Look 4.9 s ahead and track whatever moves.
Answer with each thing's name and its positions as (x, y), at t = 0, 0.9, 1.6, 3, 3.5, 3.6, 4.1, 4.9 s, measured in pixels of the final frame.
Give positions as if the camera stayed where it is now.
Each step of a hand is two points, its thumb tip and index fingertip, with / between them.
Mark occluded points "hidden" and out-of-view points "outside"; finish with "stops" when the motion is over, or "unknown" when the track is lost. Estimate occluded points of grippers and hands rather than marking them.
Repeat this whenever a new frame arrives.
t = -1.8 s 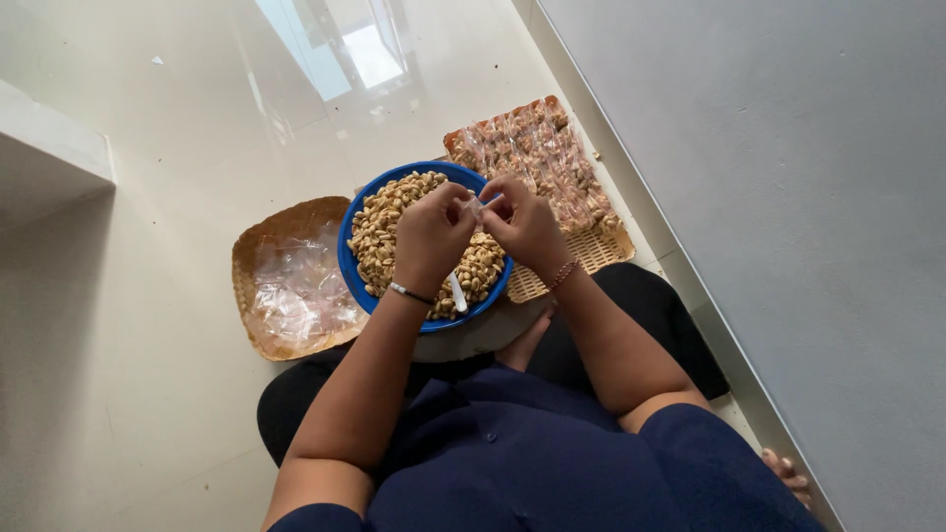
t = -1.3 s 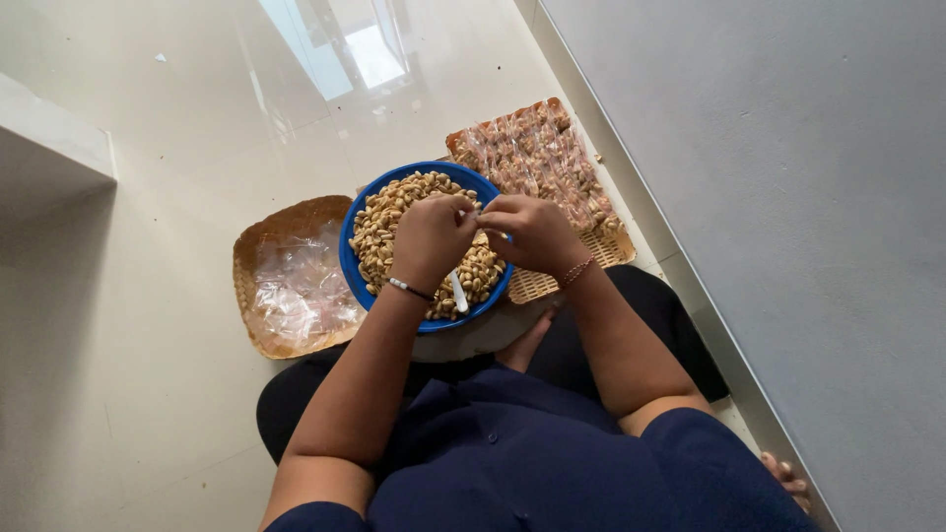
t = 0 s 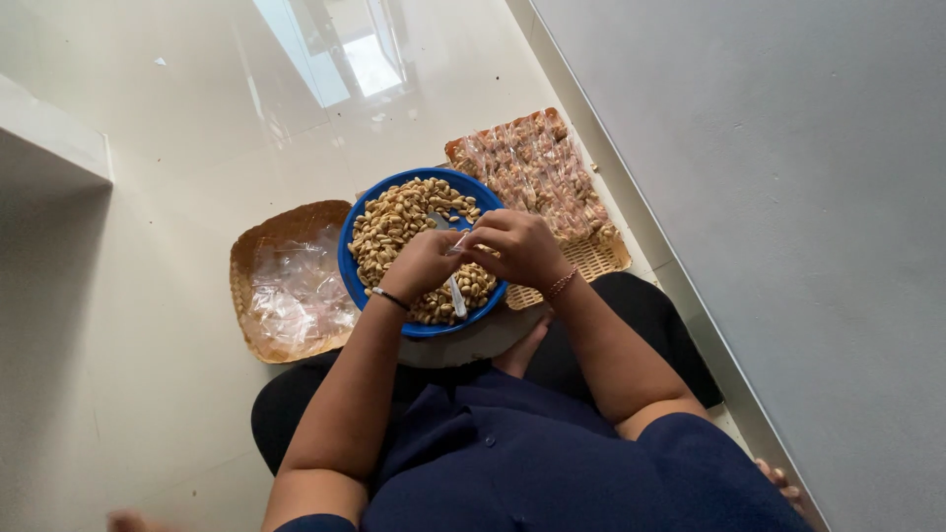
metal spoon: (449, 272) (449, 272) (449, 272) (448, 257) (451, 260) (452, 260) (477, 229) (496, 213)
small clear plastic bag: (458, 244) (457, 247) (460, 249) (367, 248) (410, 230) (411, 225) (406, 235) (404, 229)
left hand: (474, 250)/(479, 249) (472, 255)/(466, 263) (473, 245)/(466, 262) (402, 229)/(382, 240) (449, 217)/(425, 221) (448, 215)/(425, 219) (440, 221)/(422, 228) (433, 215)/(413, 222)
right hand: (465, 246)/(470, 247) (460, 258)/(469, 254) (463, 262)/(472, 260) (466, 309)/(458, 288) (470, 292)/(454, 285) (469, 291)/(459, 286) (495, 228)/(488, 213) (531, 187)/(518, 202)

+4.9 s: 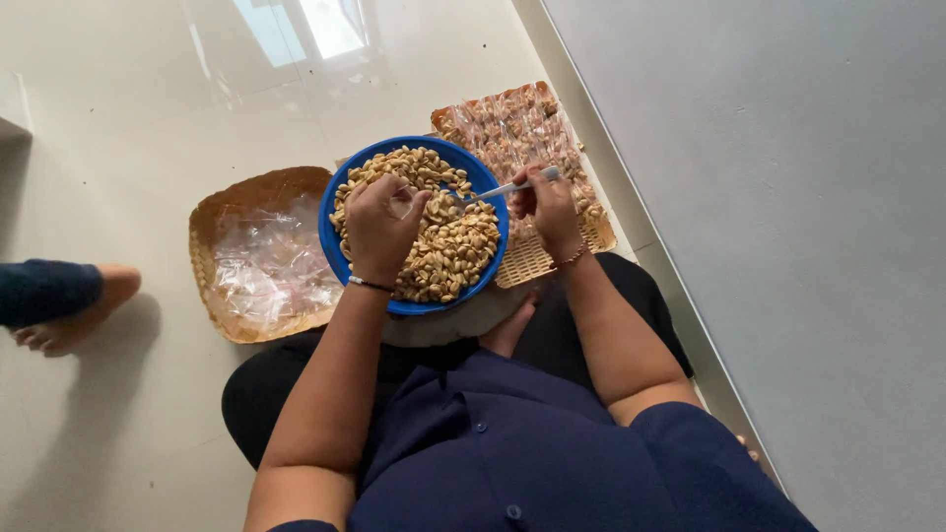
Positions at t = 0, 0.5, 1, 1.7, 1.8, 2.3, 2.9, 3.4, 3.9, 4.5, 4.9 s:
metal spoon: (494, 192) (507, 173) (470, 172) (460, 175) (454, 183) (462, 183) (470, 196) (504, 172) (468, 211) (515, 176) (489, 194)
small clear plastic bag: (401, 205) (414, 207) (422, 211) (434, 213) (433, 213) (430, 213) (428, 216) (406, 218) (411, 223) (430, 215) (436, 215)
left hand: (432, 191)/(411, 198) (428, 204)/(416, 206) (431, 209)/(423, 204) (452, 217)/(433, 205) (443, 208)/(432, 206) (451, 205)/(439, 206) (460, 212)/(440, 203) (442, 218)/(420, 198) (446, 212)/(420, 213) (428, 206)/(419, 211) (434, 222)/(431, 209)
right hand: (531, 166)/(516, 182) (562, 132)/(542, 153) (482, 137)/(477, 161) (466, 144)/(469, 160) (455, 156)/(461, 171) (476, 152)/(476, 173) (484, 192)/(477, 195) (528, 159)/(518, 161) (487, 187)/(475, 198) (563, 141)/(544, 154) (518, 164)/(506, 179)

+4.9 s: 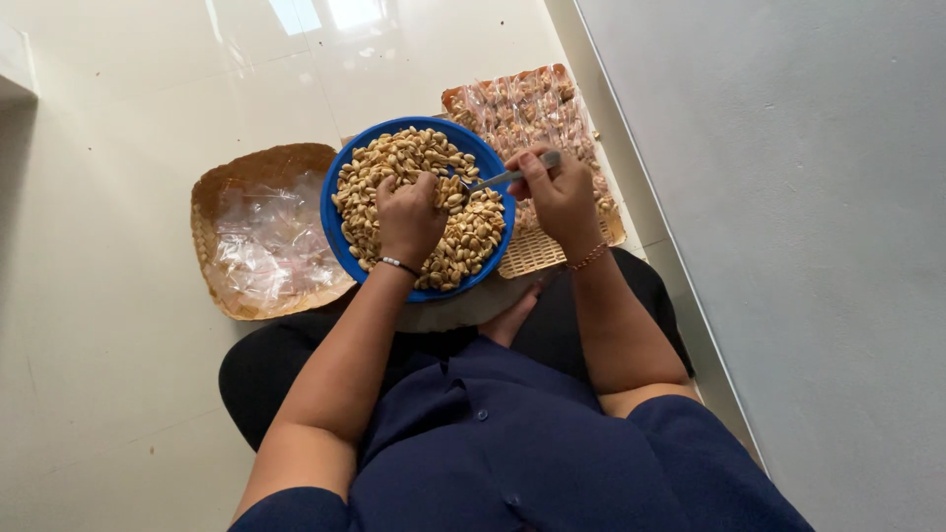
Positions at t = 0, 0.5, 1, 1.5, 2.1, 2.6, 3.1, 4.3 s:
metal spoon: (492, 182) (487, 169) (484, 166) (470, 176) (473, 182) (487, 180) (490, 205) (455, 243)
small clear plastic bag: (439, 199) (444, 193) (440, 189) (437, 189) (433, 191) (443, 190) (449, 183) (454, 191)
left hand: (437, 207)/(434, 193) (457, 200)/(437, 185) (457, 195)/(437, 179) (453, 189)/(438, 172) (448, 181)/(436, 168) (455, 179)/(448, 164) (456, 173)/(463, 150) (476, 214)/(470, 159)
right hand: (523, 152)/(510, 167) (513, 138)/(505, 155) (503, 148)/(497, 156) (480, 168)/(471, 171) (506, 184)/(491, 182) (511, 177)/(501, 177) (505, 208)/(498, 201) (466, 196)/(470, 196)

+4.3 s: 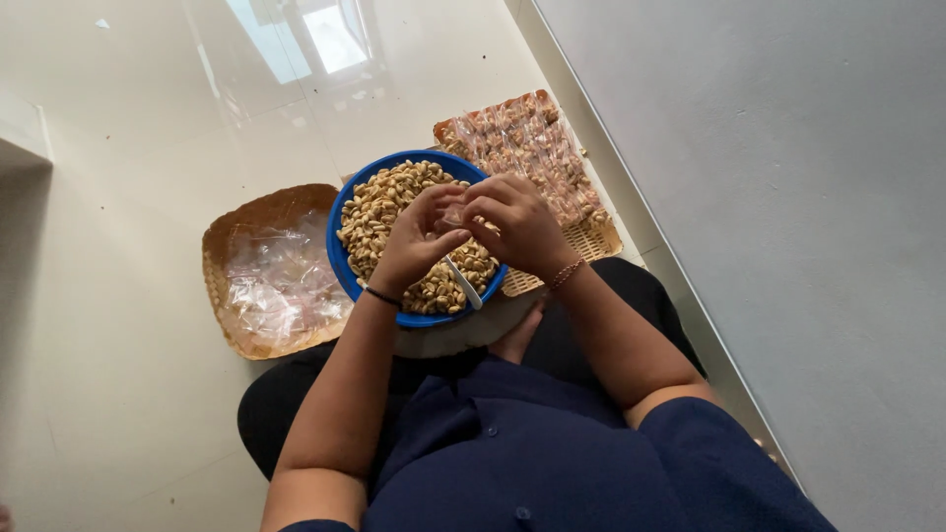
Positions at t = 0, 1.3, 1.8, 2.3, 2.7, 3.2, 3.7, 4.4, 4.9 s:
small clear plastic bag: (451, 217) (455, 230) (556, 191) (593, 228) stops
small clear plastic bag: hidden hidden hidden hidden hidden (295, 254) (315, 265) (445, 249) (432, 260)
left hand: (473, 237)/(463, 186) (476, 243)/(462, 215) (405, 228)/(394, 210) (302, 240)/(294, 236) (344, 269)/(326, 244) (298, 260)/(299, 250) (292, 267)/(283, 264) (431, 267)/(431, 261) (424, 270)/(428, 268)
right hand: (462, 221)/(466, 220) (467, 232)/(474, 229) (565, 189)/(574, 190) (597, 224)/(601, 222) (619, 204)/(619, 201) (621, 195)/(621, 197) (466, 194)/(458, 187) (453, 247)/(447, 213) (425, 281)/(432, 271)

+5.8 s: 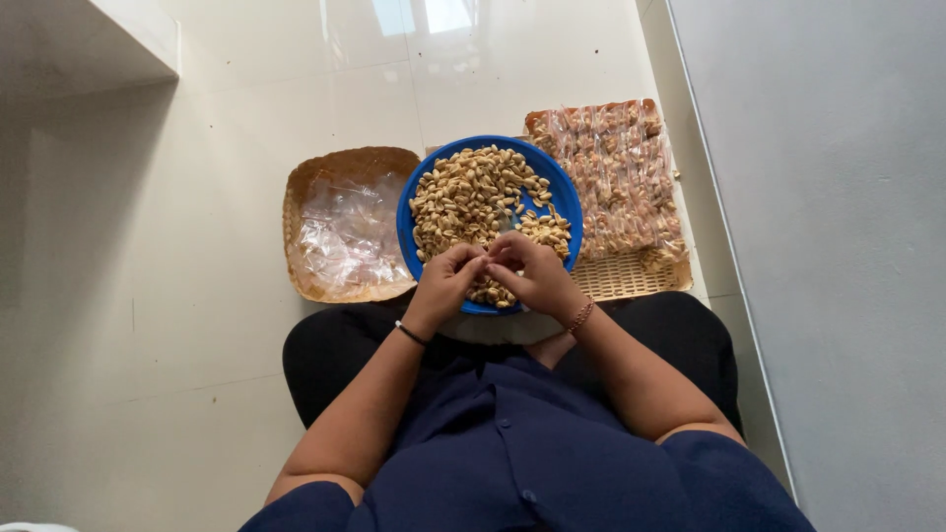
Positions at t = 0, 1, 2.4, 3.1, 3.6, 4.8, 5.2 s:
metal spoon: (506, 228) (506, 228) (506, 228) (506, 228) (518, 259) (572, 214) (582, 205)
small clear plastic bag: (489, 260) (489, 261) (476, 275) (448, 259) (440, 232) (455, 245) (486, 231)
left hand: (482, 257)/(489, 262) (489, 268)/(484, 268) (484, 277)/(489, 251) (476, 255)/(464, 254) (467, 222)/(454, 225) (480, 236)/(463, 242) (497, 230)/(485, 231)
right hand: (487, 268)/(486, 252) (496, 264)/(490, 251) (485, 278)/(480, 282) (519, 260)/(518, 252) (523, 289)/(520, 265) (622, 198)/(607, 206) (650, 184)/(632, 194)

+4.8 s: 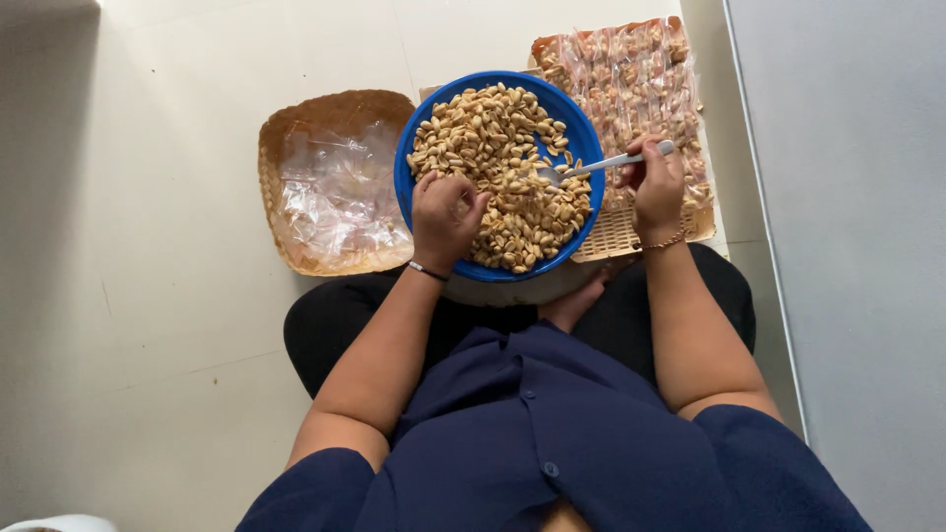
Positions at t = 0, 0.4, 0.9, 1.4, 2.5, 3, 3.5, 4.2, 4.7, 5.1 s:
metal spoon: (599, 166) (619, 155) (575, 152) (631, 137) (616, 140) (578, 158) (569, 165) (544, 180) (596, 134) (570, 154)
small clear plastic bag: (463, 205) (497, 187) (524, 178) (484, 177) (488, 175) (493, 177) (499, 176) (491, 180) (476, 178) (481, 173)
left hand: (491, 193)/(472, 201) (509, 185)/(496, 188) (524, 182)/(526, 163) (509, 166)/(493, 168) (510, 175)/(486, 179) (496, 184)/(494, 173) (497, 186)/(494, 172) (505, 182)/(495, 173) (505, 166)/(486, 174) (511, 167)/(485, 173)
right hand: (651, 141)/(632, 151) (695, 128)/(672, 141) (599, 120)/(588, 134) (685, 111)/(662, 120) (688, 114)/(668, 122) (630, 131)/(612, 142) (614, 147)/(599, 154) (580, 172)/(565, 174) (641, 118)/(625, 124) (615, 127)/(598, 133)

